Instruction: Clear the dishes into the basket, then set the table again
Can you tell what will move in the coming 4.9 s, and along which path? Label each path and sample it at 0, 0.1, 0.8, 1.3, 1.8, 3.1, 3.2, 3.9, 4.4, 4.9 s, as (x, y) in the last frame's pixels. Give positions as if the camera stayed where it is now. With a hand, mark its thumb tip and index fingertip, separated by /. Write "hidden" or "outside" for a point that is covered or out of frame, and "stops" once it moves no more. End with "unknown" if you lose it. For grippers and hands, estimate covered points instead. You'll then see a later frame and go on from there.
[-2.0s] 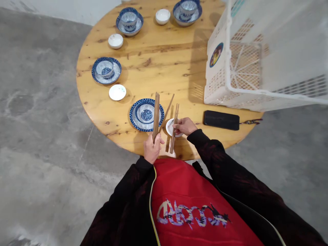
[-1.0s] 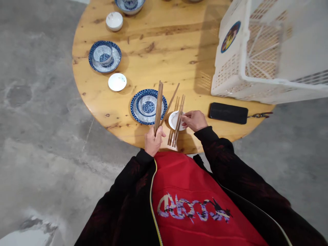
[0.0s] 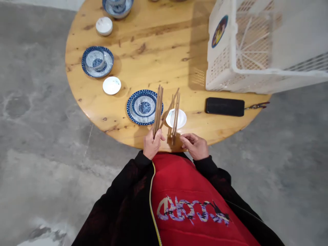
bunch of wooden chopsticks: (158, 112) (160, 112) (159, 119) (158, 122) (157, 122) (208, 139) (206, 141) (146, 167) (112, 170) (111, 142)
left hand: (160, 131)/(161, 136) (160, 132)/(161, 137) (163, 137)/(165, 145) (162, 139)/(164, 147) (161, 139)/(164, 147) (209, 162)/(199, 163) (209, 164)/(198, 165) (148, 185)/(149, 185) (115, 189)/(126, 187) (110, 160)/(127, 161)
right hand: (181, 138)/(181, 139) (178, 142)/(181, 142) (172, 148)/(177, 144) (171, 145)/(176, 143) (174, 147)/(178, 144) (222, 141)/(218, 150) (220, 144)/(216, 152) (150, 171)/(145, 163) (106, 173)/(112, 166) (110, 134)/(115, 137)

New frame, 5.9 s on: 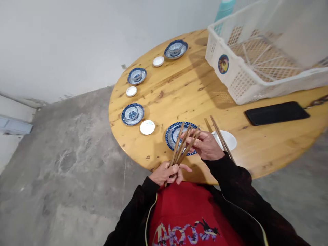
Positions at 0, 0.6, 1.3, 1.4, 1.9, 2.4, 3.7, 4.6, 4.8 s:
pair of wooden chopsticks: hidden hidden hidden (150, 142) (150, 139) (150, 127) (148, 129) stops
bunch of wooden chopsticks: (182, 147) (160, 143) (140, 134) (140, 136) (144, 135) (139, 129) (137, 131) (134, 131) (132, 132)
left hand: (179, 166)/(191, 174) (156, 162)/(164, 164) (139, 148)/(144, 151) (140, 149)/(145, 152) (142, 146)/(147, 150) (139, 140)/(142, 139) (140, 141)/(141, 143) (137, 139)/(139, 143) (135, 140)/(138, 143)
right hand: (185, 140)/(183, 138) (161, 133)/(166, 135) unknown

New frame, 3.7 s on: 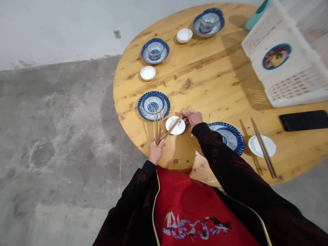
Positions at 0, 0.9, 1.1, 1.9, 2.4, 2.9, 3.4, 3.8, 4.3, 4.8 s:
pair of wooden chopsticks: hidden hidden hidden hidden hidden hidden (247, 185) (236, 166) (211, 161) (187, 169)
bunch of wooden chopsticks: (158, 127) (155, 127) (153, 128) (179, 141) (199, 156) (217, 177) (198, 178) (172, 181) (159, 176) (121, 164)
left hand: (163, 140)/(164, 142) (162, 139)/(163, 142) (159, 139)/(160, 142) (178, 158)/(183, 163) (201, 178)/(203, 180) (214, 203)/(211, 201) (205, 213)/(201, 207) (183, 207)/(182, 201) (169, 200)/(169, 195) (124, 190)/(133, 180)
right hand: (180, 110)/(183, 114) (181, 110)/(185, 114) (186, 108)/(189, 114) (191, 140)/(186, 141) (210, 159)/(205, 160) (228, 183)/(216, 175) (262, 173)/(251, 172) (235, 163)/(230, 164) (208, 159)/(207, 162) (185, 167)/(185, 164)

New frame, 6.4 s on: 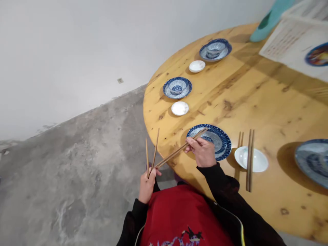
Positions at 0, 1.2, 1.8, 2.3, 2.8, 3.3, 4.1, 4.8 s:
pair of wooden chopsticks: (180, 148) (173, 108) (179, 101) (182, 102) (182, 105) stops
bunch of wooden chopsticks: (152, 155) (153, 109) (162, 101) (166, 100) (168, 101) (168, 100) (165, 99) (160, 98)
left hand: (153, 165)/(157, 171) (151, 115)/(151, 124) (160, 108)/(156, 114) (162, 107)/(158, 112) (163, 108)/(160, 113) (163, 107)/(160, 112) (160, 104)/(158, 109) (152, 104)/(155, 112)
right hand: (186, 137)/(188, 141) (179, 98)/(181, 106) (183, 92)/(184, 100) (186, 96)/(188, 101) (188, 98)/(189, 105) (188, 100)/(188, 105) (195, 101)/(192, 107) (165, 90)/(166, 94)

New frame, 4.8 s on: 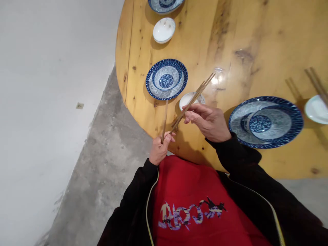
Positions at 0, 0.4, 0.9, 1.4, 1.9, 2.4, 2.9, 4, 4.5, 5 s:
bunch of wooden chopsticks: (173, 121) (192, 143) (197, 160) (209, 146) (218, 117) (136, 121) (107, 114) (124, 33) (146, 15) (152, 17)
left hand: (170, 135)/(175, 137) (187, 147)/(189, 149) unknown
right hand: (184, 113)/(181, 112) (192, 142)/(183, 144) (191, 156)/(183, 154) (202, 146)/(194, 147) (201, 117)/(197, 122) (134, 118)/(138, 121) (104, 113)/(112, 118) (125, 34)/(132, 47) (161, 16)/(164, 25) (163, 17)/(168, 25)

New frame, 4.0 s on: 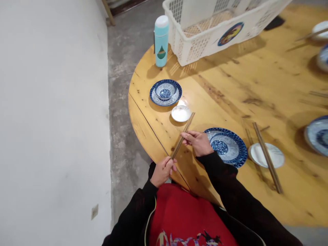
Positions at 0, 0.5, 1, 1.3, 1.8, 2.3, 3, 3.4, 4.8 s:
bunch of wooden chopsticks: (182, 136) (180, 113) (179, 110) stops
left hand: (174, 160)/(176, 164) (166, 128)/(168, 133) (167, 127)/(169, 130) (168, 126)/(169, 130) (168, 123)/(169, 129) (167, 122)/(168, 129) (135, 130)/(139, 133) (137, 129)/(140, 134) (151, 145)/(147, 143)
right hand: (180, 134)/(182, 138) (185, 107)/(188, 110) (182, 105)/(186, 107) (183, 106)/(186, 107) (185, 106)/(186, 108) (189, 104)/(189, 107) (170, 142)/(171, 144) (174, 158)/(175, 161) (212, 193)/(208, 189)

